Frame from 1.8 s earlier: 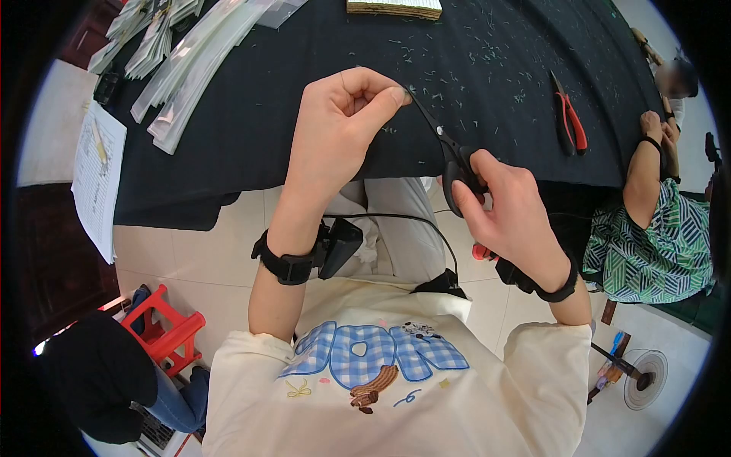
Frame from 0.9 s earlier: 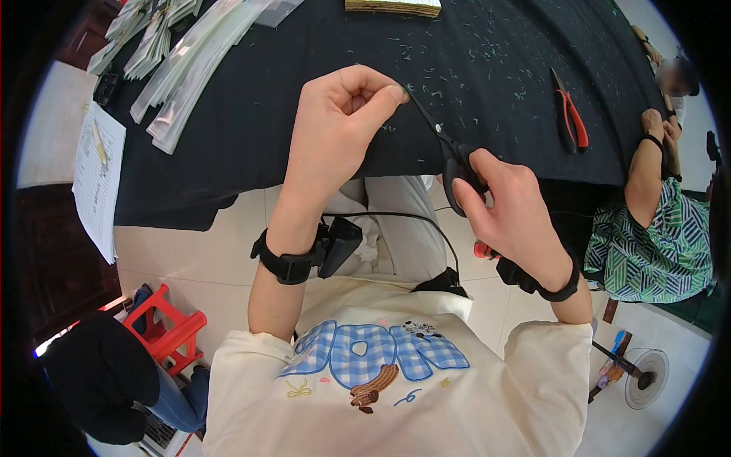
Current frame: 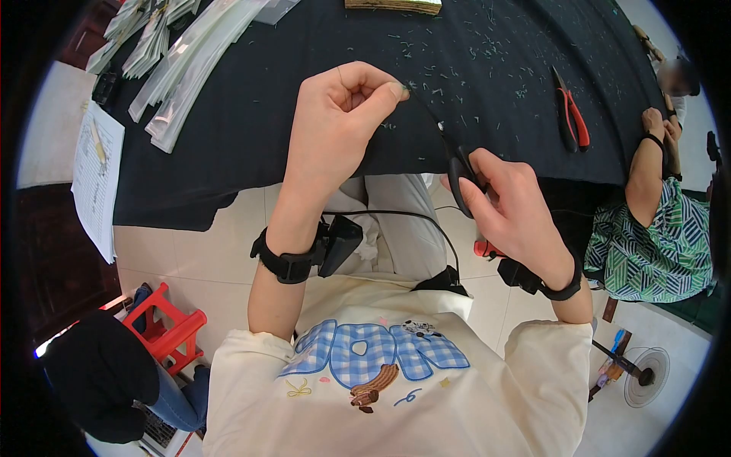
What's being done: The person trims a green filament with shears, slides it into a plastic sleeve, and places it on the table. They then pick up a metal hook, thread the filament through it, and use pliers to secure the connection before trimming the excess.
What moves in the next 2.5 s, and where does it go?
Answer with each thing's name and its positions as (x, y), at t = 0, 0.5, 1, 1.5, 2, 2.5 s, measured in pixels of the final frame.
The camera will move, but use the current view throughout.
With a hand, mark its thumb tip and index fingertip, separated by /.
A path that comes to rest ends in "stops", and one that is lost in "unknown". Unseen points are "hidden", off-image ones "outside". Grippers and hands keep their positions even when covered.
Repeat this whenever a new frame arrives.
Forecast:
black scissors: (445, 138) (453, 134) (524, 82) (512, 70) (522, 72) (589, 79)
small metal hook with green filament: (405, 87) (403, 86) (412, 83) (479, 104) (549, 119) (517, 110)
left hand: (399, 88)/(404, 94) (397, 89)/(401, 95) (403, 85)/(407, 92) (438, 124)/(460, 118) (492, 130)/(543, 130) (487, 116)/(517, 110)
right hand: (458, 184)/(480, 190) (462, 181)/(478, 187) (538, 112)/(558, 117) (532, 98)/(545, 89) (535, 90)/(541, 82) (534, 100)/(529, 122)

